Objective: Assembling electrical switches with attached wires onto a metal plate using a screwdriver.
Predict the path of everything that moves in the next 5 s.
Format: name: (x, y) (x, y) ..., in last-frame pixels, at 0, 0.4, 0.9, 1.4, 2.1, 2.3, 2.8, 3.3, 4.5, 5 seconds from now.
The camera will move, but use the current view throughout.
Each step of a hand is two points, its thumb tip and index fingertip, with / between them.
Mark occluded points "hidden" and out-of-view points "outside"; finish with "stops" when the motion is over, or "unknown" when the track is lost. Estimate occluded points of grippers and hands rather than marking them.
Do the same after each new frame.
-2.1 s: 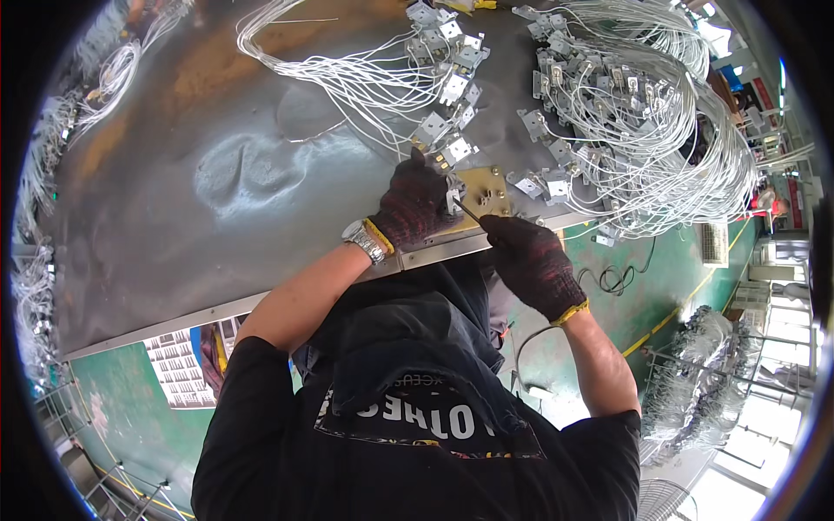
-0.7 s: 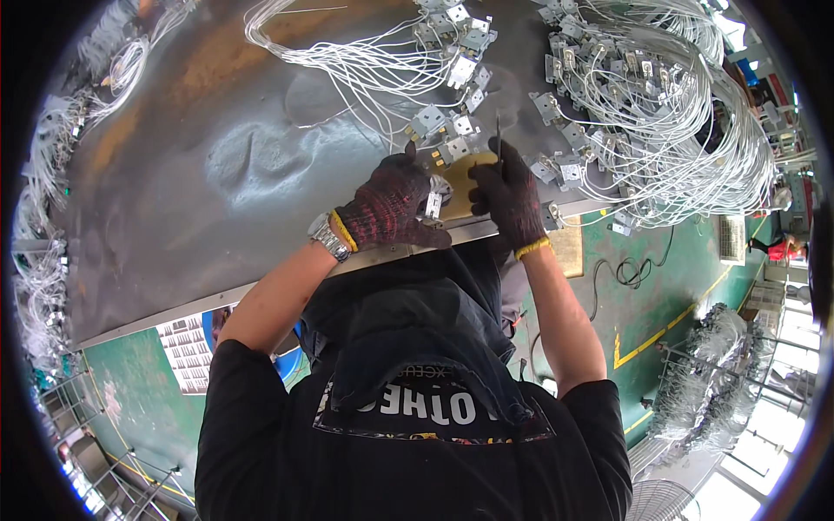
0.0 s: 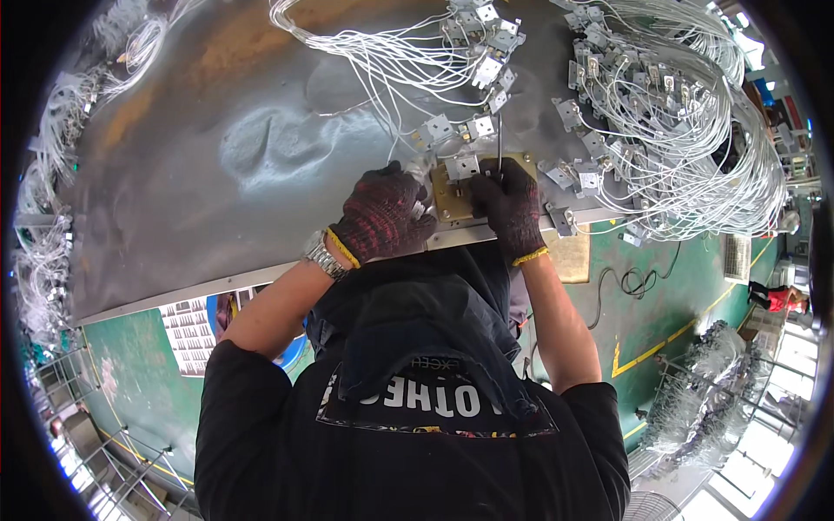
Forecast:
screwdriver: (500, 150) (481, 177) (481, 179) (482, 179) (497, 200) (498, 204) (505, 208) (502, 202) (503, 199) (502, 195)
metal switch with white wire: (461, 167) (456, 179) (458, 182) (476, 177) (479, 183) (479, 183) (479, 181) stops
left hand: (423, 218)/(420, 168) (441, 219)/(437, 187) (450, 207)/(443, 181) (469, 206)/(470, 171) (477, 206)/(482, 175) (474, 206)/(480, 177) (476, 207)/(482, 176) (476, 208)/(482, 173) (478, 207)/(478, 180) (485, 209)/(481, 179)
right hand: (473, 178)/(476, 173) (473, 196)/(482, 187) (471, 201)/(479, 191) (474, 207)/(479, 189) (525, 233)/(515, 209) (526, 234)/(516, 213) (516, 235)/(514, 222) (529, 232)/(521, 210) (524, 226)/(517, 205) (524, 220)/(517, 196)

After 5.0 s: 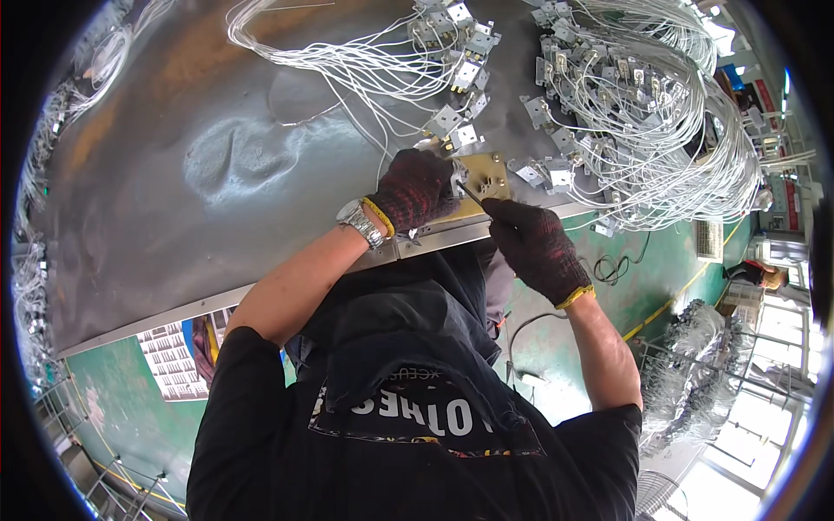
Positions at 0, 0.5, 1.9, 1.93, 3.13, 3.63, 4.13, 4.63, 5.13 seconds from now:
screwdriver: (474, 198) (481, 201) (450, 131) (452, 131) (464, 181) (445, 187) (454, 183) (458, 198) (468, 204)
metal switch with white wire: (457, 182) (443, 189) hidden hidden (419, 244) stops
metal switch with white wire: (444, 122) (444, 122) (415, 136) (417, 138) (428, 183) (421, 177) (428, 179) (447, 179) (450, 184)
left hand: (456, 211)/(451, 181) (450, 208)/(433, 177) (404, 205)/(386, 134) (405, 207)/(389, 136) (423, 219)/(427, 173) (409, 217)/(420, 169) (416, 210)/(428, 170) (444, 207)/(443, 173) (443, 203)/(454, 170)
right hand: (498, 221)/(490, 198) (484, 240)/(484, 211) (427, 161)/(427, 133) (428, 162)/(428, 135) (449, 217)/(441, 195) (429, 221)/(421, 194) (441, 222)/(432, 198) (454, 234)/(447, 195) (495, 242)/(485, 211)

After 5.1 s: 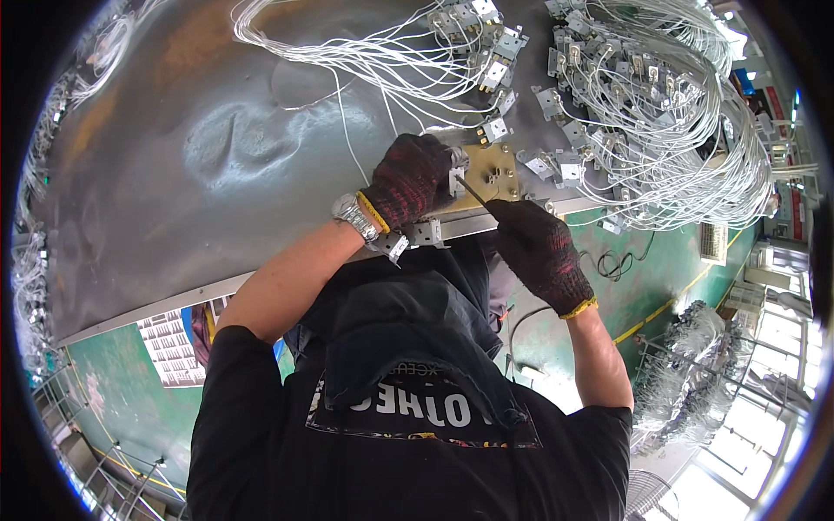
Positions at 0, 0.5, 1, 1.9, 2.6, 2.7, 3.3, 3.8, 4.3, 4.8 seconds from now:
screwdriver: (476, 195) (476, 195) (475, 190) (474, 226) (511, 173) (517, 140) (494, 126) (483, 124) (483, 157) (492, 157)
metal switch with white wire: (457, 173) (460, 174) (460, 170) (453, 168) (435, 184) (417, 190) hidden hidden hidden hidden
metal switch with white wire: (494, 129) (494, 129) (494, 129) (494, 129) (494, 129) (494, 129) (465, 135) (459, 141) (448, 159) (449, 165)
left hand: (449, 193)/(462, 160) (453, 187)/(450, 165) (456, 188)/(456, 164) (461, 197)/(458, 158) (443, 223)/(432, 183) (435, 222)/(421, 187) (431, 191)/(419, 153) (426, 193)/(415, 154) (420, 193)/(413, 156) (420, 197)/(422, 150)
right hand: (502, 235)/(493, 204) (504, 237)/(492, 210) (496, 230)/(490, 203) (495, 258)/(466, 242) (489, 198)/(491, 181) (494, 170)/(500, 147) (478, 156)/(479, 137) (472, 151)/(476, 142) (461, 183)/(460, 170) (459, 188)/(460, 176)

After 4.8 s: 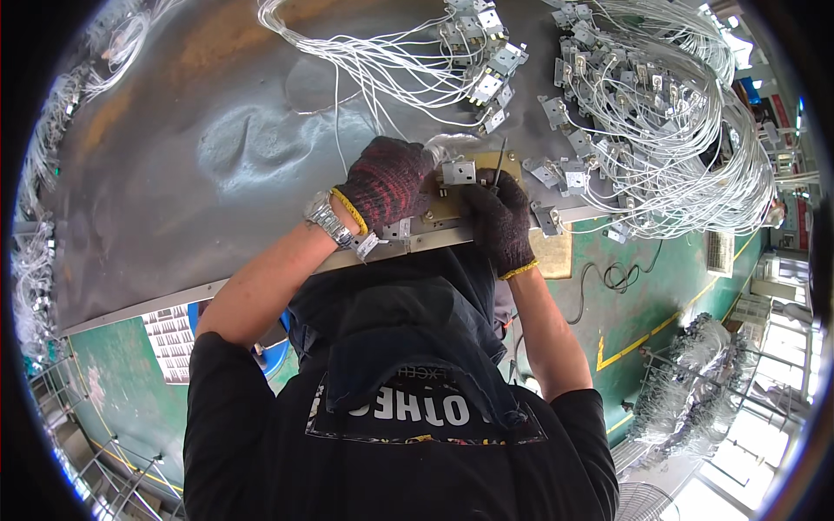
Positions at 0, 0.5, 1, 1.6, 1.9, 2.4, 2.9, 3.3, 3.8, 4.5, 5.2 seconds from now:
screwdriver: (499, 165) (487, 168) (466, 184) (483, 204) (499, 201) (485, 202) (488, 197) (487, 194) (485, 192) (514, 155) (494, 129)
metal switch with white wire: (457, 172) (455, 176) (441, 181) (467, 181) (464, 184) (467, 185) (473, 185) (472, 181) (471, 179) (449, 189) hidden
metal switch with white wire: (495, 120) (495, 120) (495, 120) (495, 120) (495, 120) (495, 120) (495, 120) (495, 120) (495, 120) (495, 120) (470, 137)
left hand: (428, 202)/(431, 157) (429, 210)/(426, 183) (434, 212)/(425, 182) (454, 209)/(466, 174) (455, 201)/(464, 171) (458, 194)/(467, 174) (464, 200)/(465, 179) (466, 200)/(463, 178) (467, 201)/(459, 177) (450, 219)/(451, 187) (433, 197)/(431, 138)
right hand: (466, 195)/(467, 183) (464, 198)/(470, 184) (454, 212)/(455, 193) (478, 236)/(477, 198) (513, 246)/(508, 204) (516, 241)/(503, 215) (512, 235)/(503, 210) (513, 235)/(504, 210) (511, 232)/(502, 205) (504, 180)/(507, 158) (486, 152)/(482, 142)

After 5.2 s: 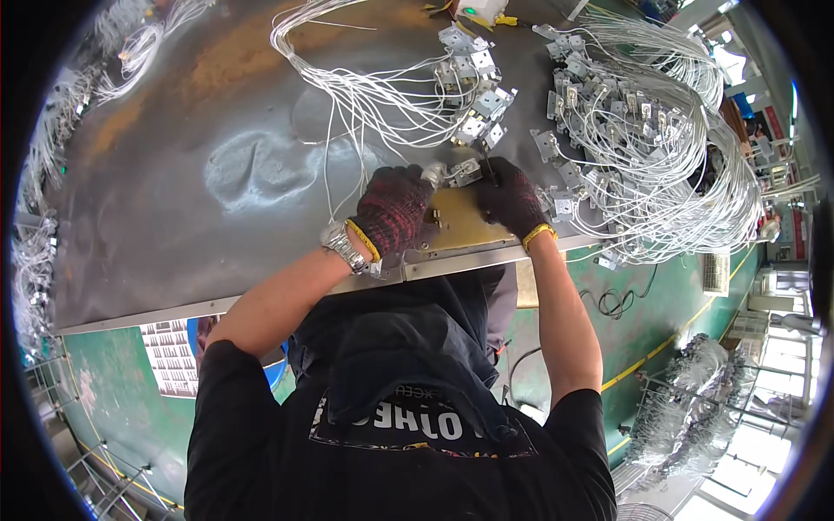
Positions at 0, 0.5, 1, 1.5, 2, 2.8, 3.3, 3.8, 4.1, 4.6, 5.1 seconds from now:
screwdriver: (487, 163) (497, 187) (475, 205) (469, 214) (486, 231) (477, 228) (479, 233) (481, 230) (493, 219) (519, 104) (499, 186)
metal switch with white wire: (464, 172) (458, 198) (442, 215) (440, 217) (462, 216) (464, 212) (465, 215) (464, 215) (448, 220) hidden hidden
metal switch with white wire: (493, 135) (493, 135) (493, 135) (493, 135) (493, 135) (493, 135) (493, 135) (493, 135) (493, 135) (489, 150) (460, 201)
left hand: (428, 228)/(428, 172) (419, 245)/(423, 197) (422, 245)/(425, 207) (428, 239)/(428, 205) (454, 233)/(458, 206) (452, 232)/(454, 210) (454, 235)/(458, 212) (454, 235)/(453, 210) (445, 247)/(452, 210) (428, 248)/(428, 196) (421, 243)/(425, 189)
right hand: (480, 186)/(476, 175) (471, 219)/(475, 201) (449, 243)/(452, 211) (445, 253)/(450, 214) (492, 271)/(495, 224) (500, 262)/(490, 239) (502, 263)/(495, 243) (500, 263)/(494, 237) (497, 257)/(498, 233) (501, 129)/(507, 119) (469, 220)/(473, 207)

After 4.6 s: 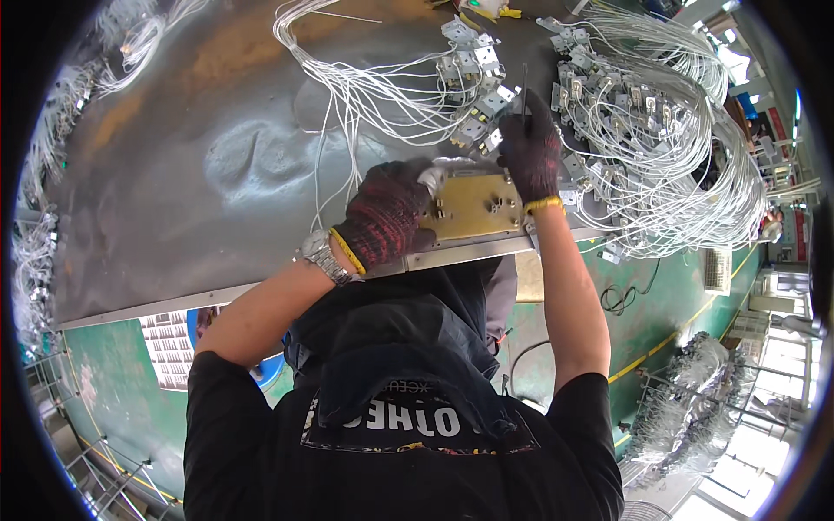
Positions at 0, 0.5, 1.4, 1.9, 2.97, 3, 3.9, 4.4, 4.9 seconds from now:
screwdriver: (524, 94) (503, 175) (452, 197) (496, 217) (481, 225) (481, 223) (496, 156) (457, 173) (483, 179)
metal switch with white wire: (493, 139) (464, 189) (442, 201) (464, 211) (470, 209) (469, 208) hidden hidden hidden
metal switch with white wire: hidden (473, 156) (473, 156) (473, 156) (473, 156) (473, 156) (473, 156) (426, 178) (437, 190)
left hand: (431, 238)/(431, 185) (424, 233)/(428, 178) (439, 232)/(442, 191) (457, 223)/(460, 199) (461, 217)/(462, 199) (459, 219)/(463, 197) (426, 266)/(414, 233) (431, 237)/(422, 168) (437, 217)/(440, 173)
right hand: (505, 118)/(512, 108) (473, 209)/(477, 196) (455, 223)/(461, 210) (505, 252)/(501, 228) (505, 257)/(497, 237) (504, 257)/(496, 238) (474, 184)/(475, 169) (443, 203)/(445, 183) (456, 214)/(461, 201)

